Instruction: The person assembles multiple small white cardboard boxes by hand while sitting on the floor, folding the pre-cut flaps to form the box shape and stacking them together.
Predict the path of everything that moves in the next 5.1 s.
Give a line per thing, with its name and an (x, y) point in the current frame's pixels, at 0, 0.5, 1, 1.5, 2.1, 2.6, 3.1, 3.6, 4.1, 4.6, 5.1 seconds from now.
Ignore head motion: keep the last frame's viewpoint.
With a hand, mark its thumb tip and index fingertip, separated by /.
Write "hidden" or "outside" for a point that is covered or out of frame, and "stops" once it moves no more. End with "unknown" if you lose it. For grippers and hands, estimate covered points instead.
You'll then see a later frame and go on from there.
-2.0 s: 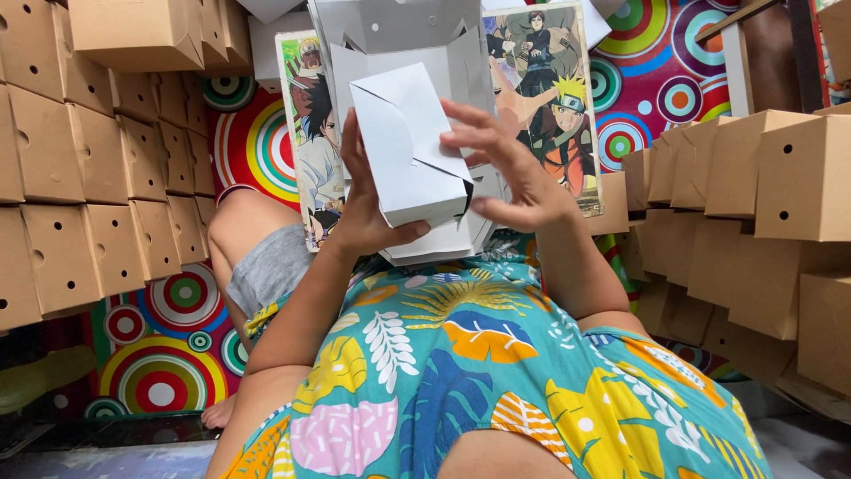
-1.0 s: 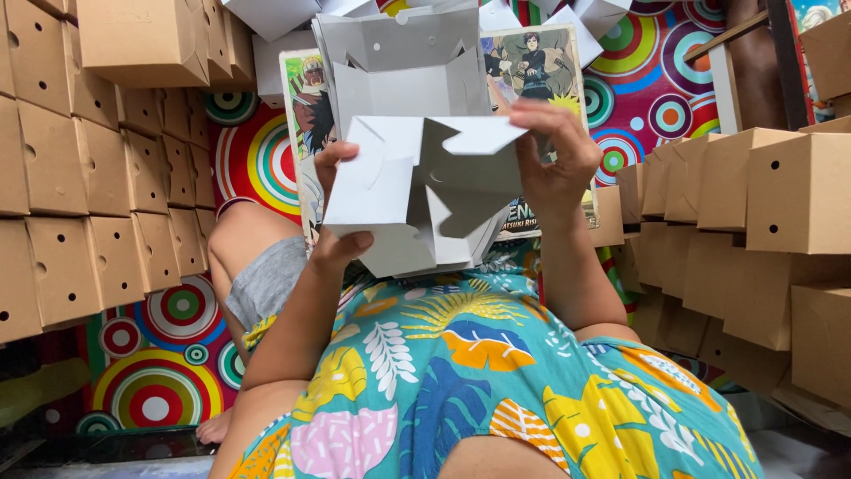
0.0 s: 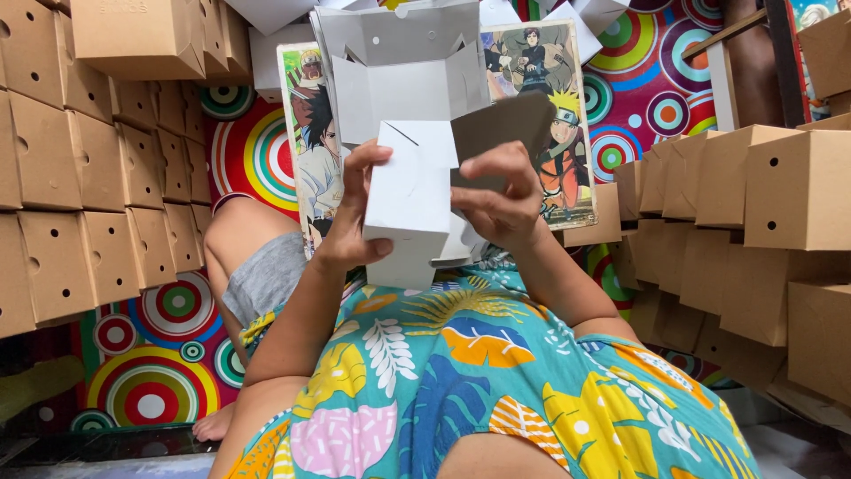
small white cardboard box: (415, 193) (423, 194) (420, 218) (389, 162) (408, 149) (401, 148) (419, 177) (411, 127) (413, 103) (399, 61) (406, 59)
left hand: (392, 253)/(383, 155) (404, 244)/(380, 155) (381, 272)/(393, 179) (312, 143)/(357, 121) (434, 231)/(410, 154) (423, 197)/(391, 135) (384, 185)/(369, 149) (317, 91)/(313, 79) (447, 137)/(434, 91) (458, 150)/(445, 103) (459, 156)/(448, 101)
right hand: (459, 193)/(446, 202) (488, 202)/(470, 205) (471, 166)/(455, 178) (445, 238)/(438, 178) (438, 204)/(449, 198) (489, 167)/(458, 175) (514, 161)/(486, 144) (467, 125)/(462, 78) (461, 100)/(481, 42) outside outside

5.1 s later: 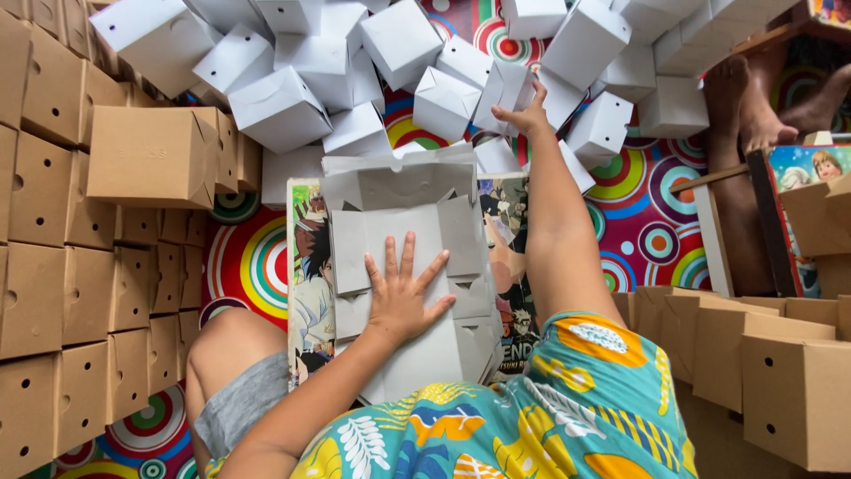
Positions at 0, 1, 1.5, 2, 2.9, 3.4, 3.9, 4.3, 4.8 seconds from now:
small white cardboard box: (406, 273) (383, 428) stops
small white cardboard box: (505, 97) (492, 207) (426, 343) (395, 361) (408, 357) (409, 341) (408, 314) (411, 333) (386, 337)
left hand: (455, 300)/(446, 251) (431, 315)/(396, 237) (435, 406)/(392, 324) (350, 369)/(357, 307) (391, 378)/(373, 308) (379, 372)/(347, 312) (371, 332)/(374, 289) (410, 380)/(346, 289) (372, 384)/(312, 305)
right hand: (493, 108)/(535, 81) (489, 262)/(561, 224) (459, 418)/(460, 326) (439, 437)/(444, 317) (424, 379)/(419, 316) (453, 337)/(513, 303) (436, 366)/(449, 364) (471, 368)/(475, 354) (441, 396)/(434, 374)

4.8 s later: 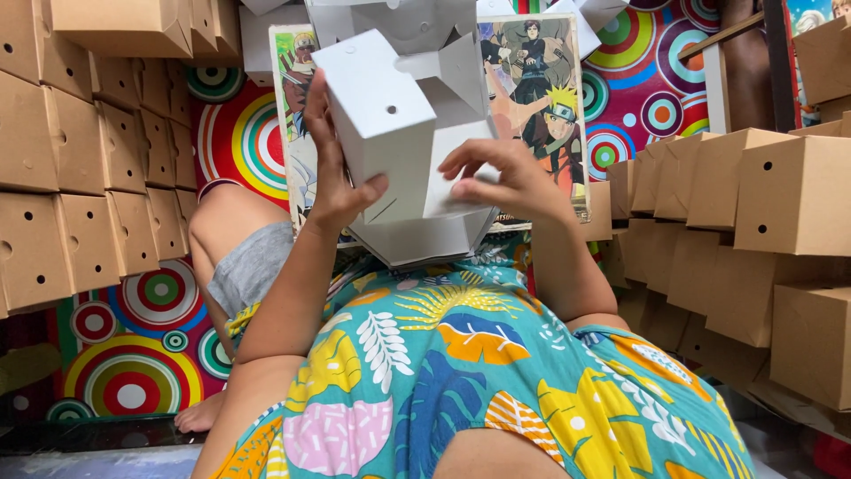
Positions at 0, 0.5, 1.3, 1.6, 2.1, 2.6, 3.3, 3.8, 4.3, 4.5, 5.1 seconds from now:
small white cardboard box: (392, 133) (399, 141) (416, 154) (421, 154) (438, 175) (449, 149) (422, 135) (434, 122) (414, 116) (438, 152) (423, 192)
left hand: (382, 172)/(314, 79) (400, 180)/(360, 89) (408, 200)/(390, 102) (407, 191)/(393, 97) (424, 244)/(429, 162) (468, 255)/(359, 136) (426, 197)/(415, 173) (431, 195)/(425, 175) (427, 195)/(403, 169) (430, 216)/(427, 195) (352, 176)/(342, 109)
right hand: (451, 187)/(443, 173) (427, 206)/(431, 198) (452, 182)/(468, 175) (441, 188)/(441, 171) (522, 184)/(461, 156) (473, 226)/(463, 231) (445, 174)/(458, 166) (452, 179)/(465, 166) (493, 159)/(482, 167) (448, 172)/(459, 158) (468, 103)/(488, 108)

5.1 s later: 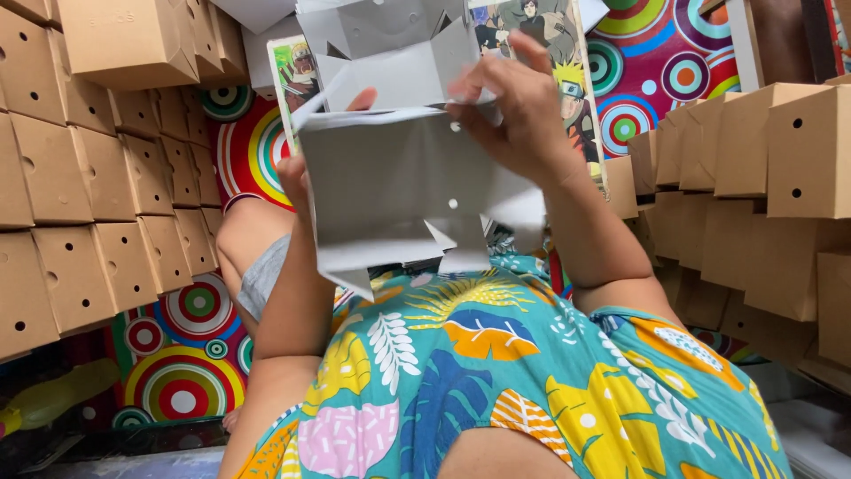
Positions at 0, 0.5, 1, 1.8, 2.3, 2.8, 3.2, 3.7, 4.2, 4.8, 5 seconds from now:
small white cardboard box: (412, 193) (410, 125) (415, 120) (415, 126) (411, 125) (412, 107) (410, 128) (397, 127) stops
small white cardboard box: outside outside outside outside outside outside outside (406, 179) (405, 217) (374, 203) (411, 220)
left hand: (347, 183)/(334, 118) (352, 122)/(333, 76) (406, 166)/(400, 118) (346, 86)/(318, 58) (454, 128)/(457, 75) (464, 138)/(466, 82) (460, 144)/(454, 82) (418, 230)/(378, 174) (383, 265)/(325, 187) (337, 219)/(344, 184) (384, 313)/(350, 193)
right hand: (453, 98)/(474, 99) (470, 118)/(478, 76) (356, 187)/(339, 141) (448, 99)/(490, 43) outside outside (533, 6)/outside (443, 245)/(456, 178) (467, 212)/(496, 160) (433, 267)/(454, 251) (445, 262)/(450, 255)

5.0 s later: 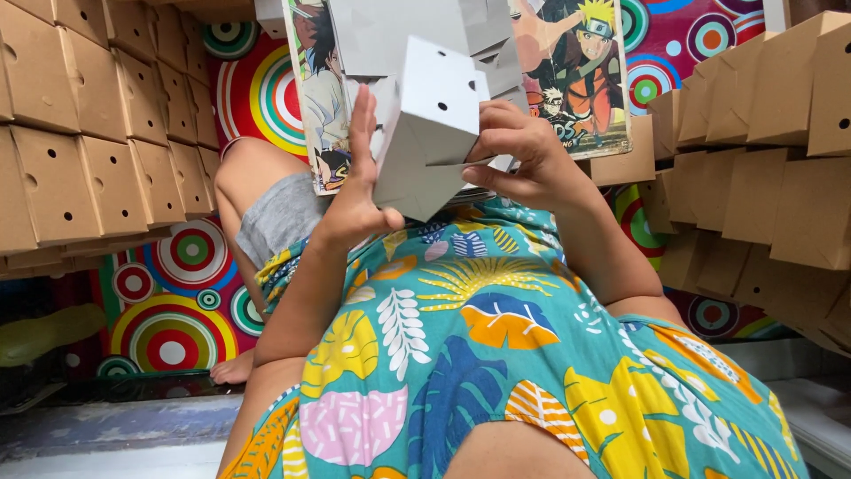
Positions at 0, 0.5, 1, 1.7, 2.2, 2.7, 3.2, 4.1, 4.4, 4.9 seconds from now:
small white cardboard box: (428, 126) (449, 126) (404, 134) (363, 132) (429, 111) (461, 142) (448, 148) (430, 172) (462, 148) (427, 156)
left hand: (395, 220)/(362, 93) (416, 216)/(378, 94) (385, 190)/(354, 122) (352, 174)/(307, 119) (375, 190)/(343, 97) (316, 211)/(275, 180) (415, 201)/(344, 135) (401, 208)/(384, 216) (438, 263)/(422, 187) (420, 189)/(441, 149)
right hand: (464, 174)/(469, 169) (509, 157)/(513, 162) (536, 134)/(547, 138) (457, 200)/(462, 206) (515, 165)/(513, 188) (431, 214)/(453, 211) (417, 259)/(428, 251) (441, 175)/(429, 167) (472, 156)/(465, 120) (435, 199)/(429, 167)

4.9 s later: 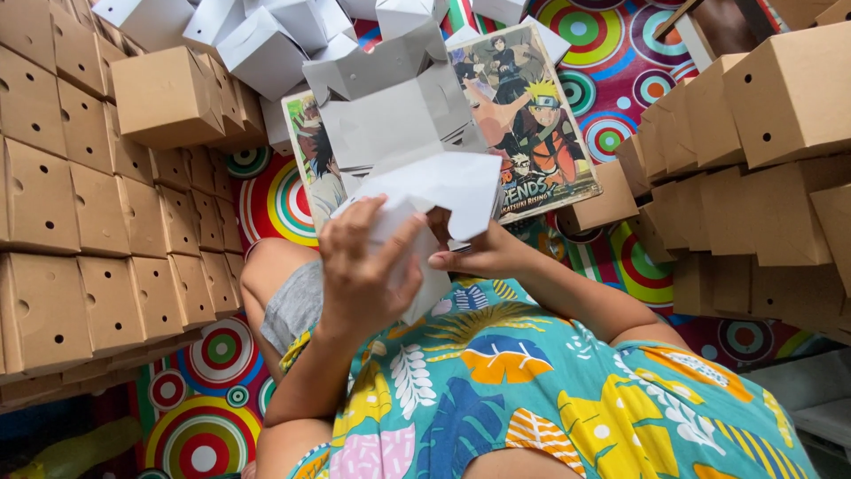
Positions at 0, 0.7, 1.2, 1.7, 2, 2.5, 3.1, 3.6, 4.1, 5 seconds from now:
small white cardboard box: (412, 226) (402, 220) (410, 230) (415, 235) (402, 233) (340, 203) (388, 222) (344, 172) (407, 169) (405, 164)
left hand: (414, 255)/(424, 219) (439, 309)/(382, 220) (425, 299)/(392, 234) (431, 300)/(409, 251) (425, 289)/(409, 238) (385, 261)/(314, 224) (373, 316)/(418, 245) (268, 262)/(333, 207) (345, 187)/(319, 158) (451, 149)/(439, 106)
right hand: (430, 262)/(420, 236) (423, 243)/(411, 215) (437, 244)/(430, 209) (444, 230)/(445, 237) (427, 264)/(427, 239) (473, 204)/(456, 234) (416, 220)/(412, 116) (437, 55)/(478, 69) (456, 123)/(448, 99) (454, 59)/(456, 34)

